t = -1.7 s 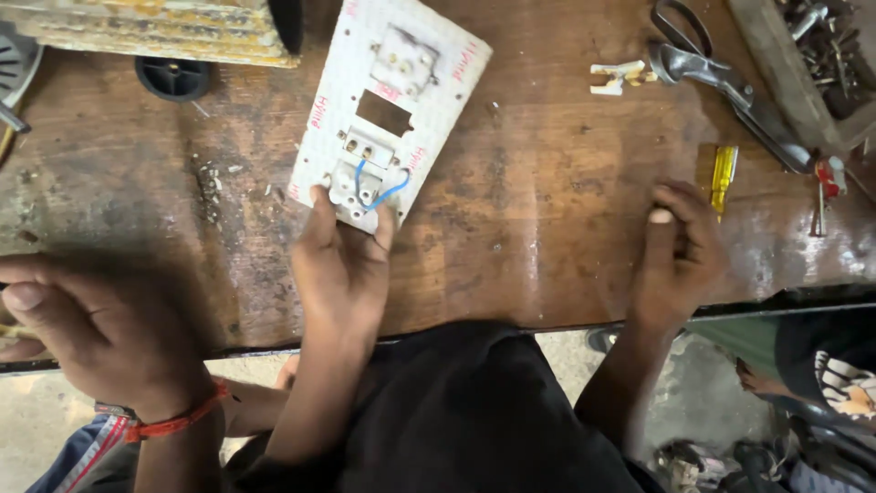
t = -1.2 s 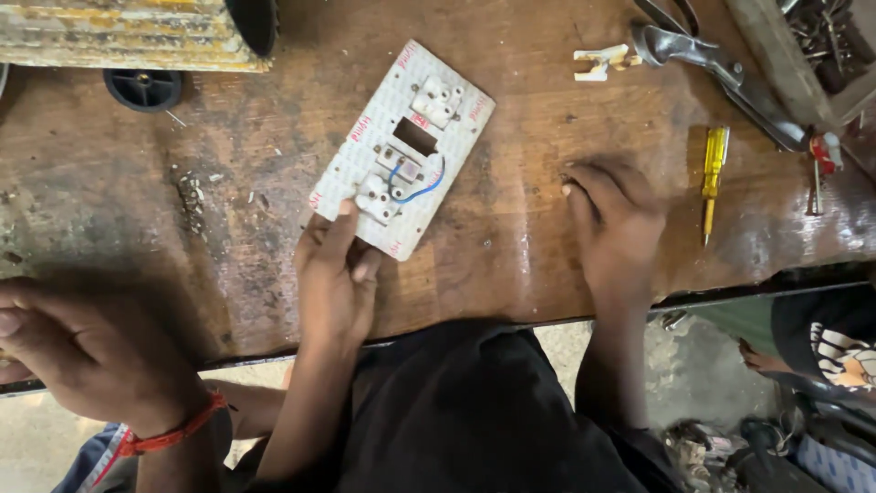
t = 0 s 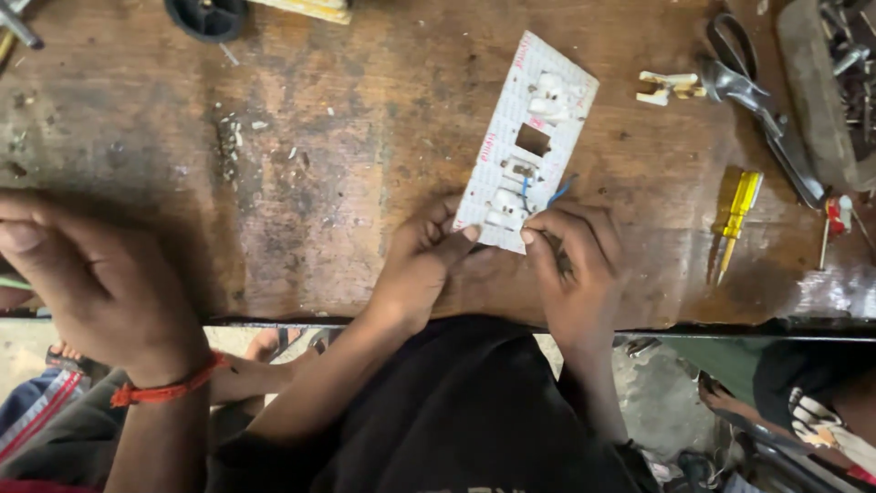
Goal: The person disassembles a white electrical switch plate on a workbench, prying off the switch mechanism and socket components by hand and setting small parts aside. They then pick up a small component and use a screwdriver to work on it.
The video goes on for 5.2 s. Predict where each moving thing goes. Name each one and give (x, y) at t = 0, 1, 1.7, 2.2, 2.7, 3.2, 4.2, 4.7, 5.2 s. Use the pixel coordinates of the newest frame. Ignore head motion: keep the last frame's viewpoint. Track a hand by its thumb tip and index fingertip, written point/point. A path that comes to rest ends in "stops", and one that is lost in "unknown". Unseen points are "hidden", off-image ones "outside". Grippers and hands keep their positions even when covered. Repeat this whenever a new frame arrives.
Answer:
right hand: (525, 231)/(535, 217) (498, 250)/(503, 237) (492, 212)/(500, 198) (491, 217)/(498, 205) (494, 221)/(495, 199) (490, 207)/(488, 197) (493, 205)/(493, 192) (511, 214)/(491, 189) (522, 222)/(492, 200)

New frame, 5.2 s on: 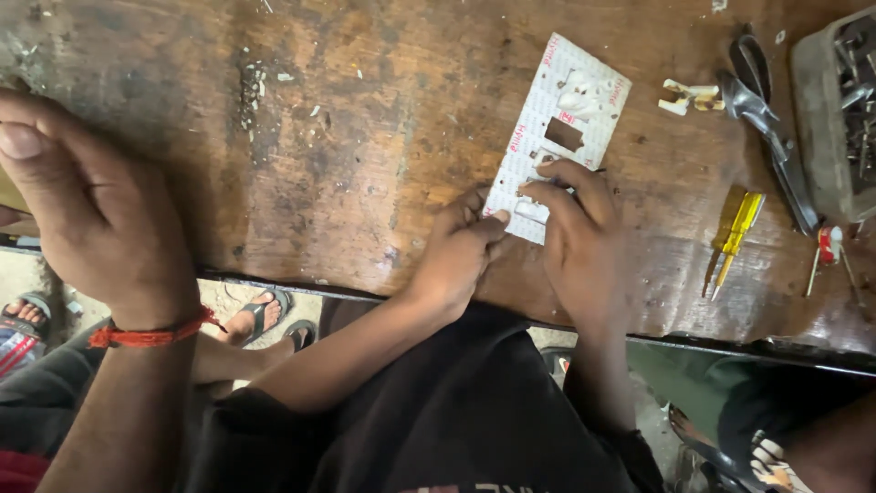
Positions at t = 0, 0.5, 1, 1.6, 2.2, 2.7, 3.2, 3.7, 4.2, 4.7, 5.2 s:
right hand: (556, 212)/(532, 186) (530, 197)/(530, 183) (516, 192)/(516, 144) (539, 193)/(521, 142) (548, 194)/(525, 183) (550, 190)/(524, 182) (554, 181)/(529, 178) (549, 185)/(528, 183) (561, 185)/(540, 177) (554, 189)/(535, 179) (555, 194)/(537, 185)

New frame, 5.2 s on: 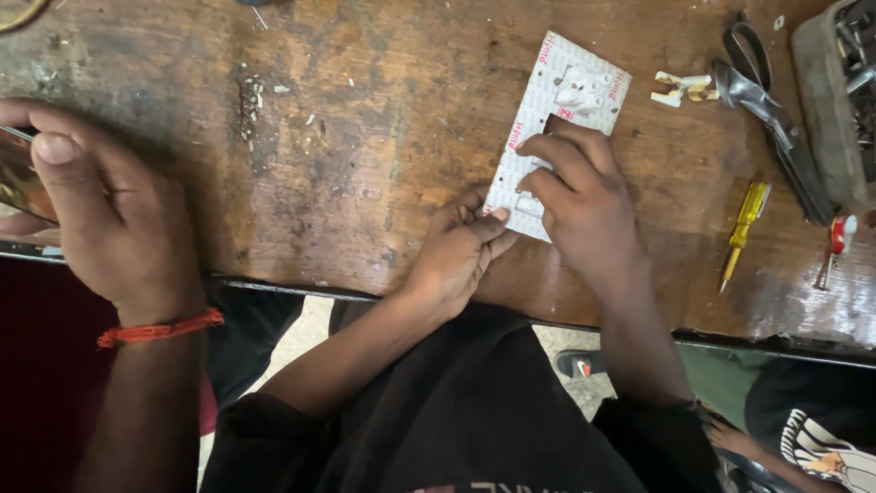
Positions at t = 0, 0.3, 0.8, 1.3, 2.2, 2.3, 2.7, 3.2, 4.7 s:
left hand: (504, 211)/(514, 190) (503, 212)/(513, 196) (503, 209)/(512, 190) (503, 210)/(514, 189) (504, 209)/(512, 189) (502, 208)/(511, 188) (502, 207)/(512, 192) (500, 208)/(511, 193) (513, 235)/(521, 209)
right hand: (545, 192)/(526, 184) (540, 188)/(520, 181) (540, 185)/(522, 181) (549, 184)/(528, 179) (544, 183)/(523, 177) (544, 182)/(524, 177) (536, 186)/(522, 181) (509, 197)/(517, 182) (520, 220)/(523, 195)

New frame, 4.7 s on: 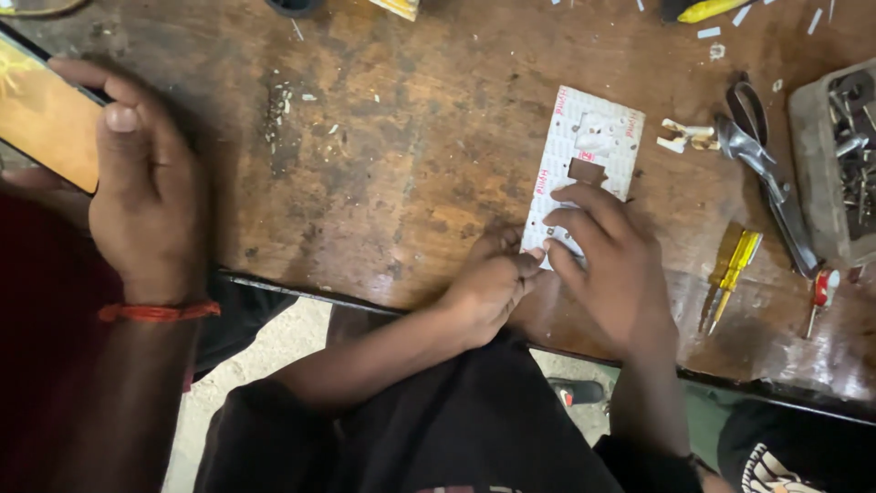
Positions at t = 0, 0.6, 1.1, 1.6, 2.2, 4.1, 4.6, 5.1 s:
white switch plate: (584, 175) (587, 180) (598, 178) (599, 176) (617, 175) (601, 175) (587, 151) (576, 141)
left hand: (538, 257)/(547, 232) (538, 249)/(550, 234) (539, 255)/(552, 238) (533, 254)/(545, 227) (543, 250)/(554, 226) (542, 238)/(554, 222) (539, 229)/(546, 205) (525, 220)/(530, 201)
right hand: (551, 241)/(556, 218) (543, 238)/(556, 220) (546, 224)/(560, 212) (549, 244)/(565, 217) (567, 239)/(579, 213) outside unknown

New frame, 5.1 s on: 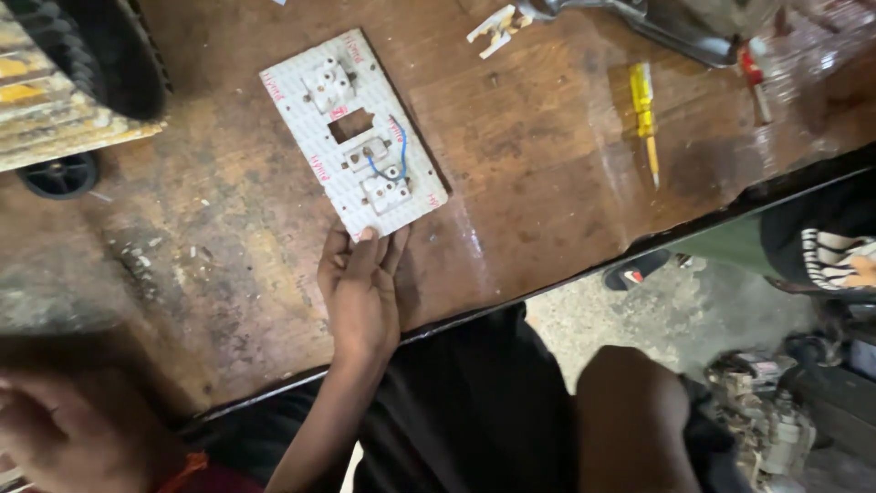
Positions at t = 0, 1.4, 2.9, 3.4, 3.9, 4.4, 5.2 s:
white switch plate: (356, 137) (356, 136) (333, 237) (325, 234) stops
metal scissors: (637, 19) (637, 19) (637, 19) (637, 19) outside outside (650, 23)
yellow screwdriver: (646, 118) (646, 118) (646, 118) (646, 118) (651, 80) (638, 92) (638, 92)
left hand: (370, 232)/(370, 209) (409, 246)/(340, 182) (312, 207)/(269, 168) (431, 223)/(421, 189) (449, 240)/(466, 199) (382, 255)/(391, 225) (346, 247)/(331, 215)
right hand: outside (453, 206)/(417, 171) (496, 160)/(467, 124) (713, 148)/(721, 125) (625, 108)/(658, 27) outside (513, 52)/(492, 0)

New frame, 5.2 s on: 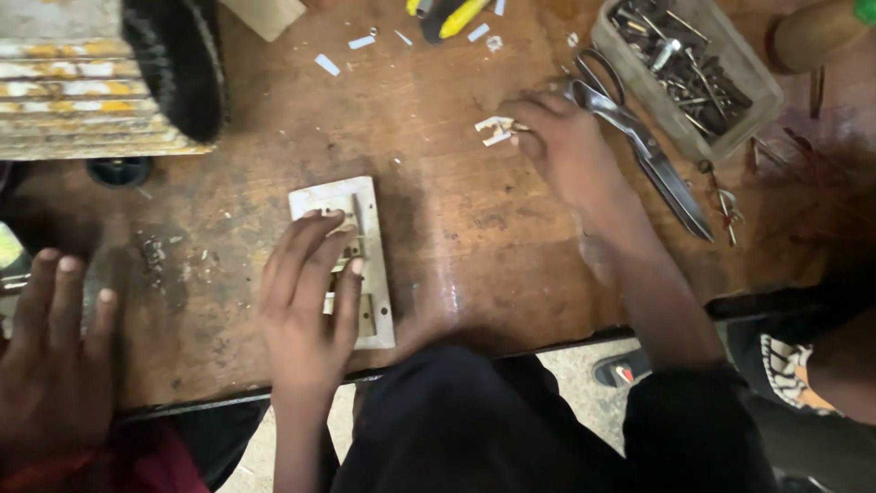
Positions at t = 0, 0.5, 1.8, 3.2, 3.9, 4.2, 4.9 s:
broken white switch piece with brass contact: (520, 127) (510, 170) (492, 227) (473, 250) (476, 209) (466, 190) (469, 188)
white notched plastic switch piece: (493, 130) (493, 130) (493, 130) (493, 130) (488, 124) (494, 174) (489, 179)
left hand: (353, 263)/(347, 234) (477, 197)/(462, 139) (480, 236)/(478, 211) (448, 258)/(473, 231) (461, 217)/(484, 181) (476, 204)/(484, 157) (460, 208)/(478, 168)
right hand: (516, 141)/(502, 101) (510, 193)/(504, 155) (504, 223)/(511, 229) (521, 242)/(512, 215) (505, 121)/(505, 111) (508, 176)/(506, 181) (514, 191)/(499, 184)

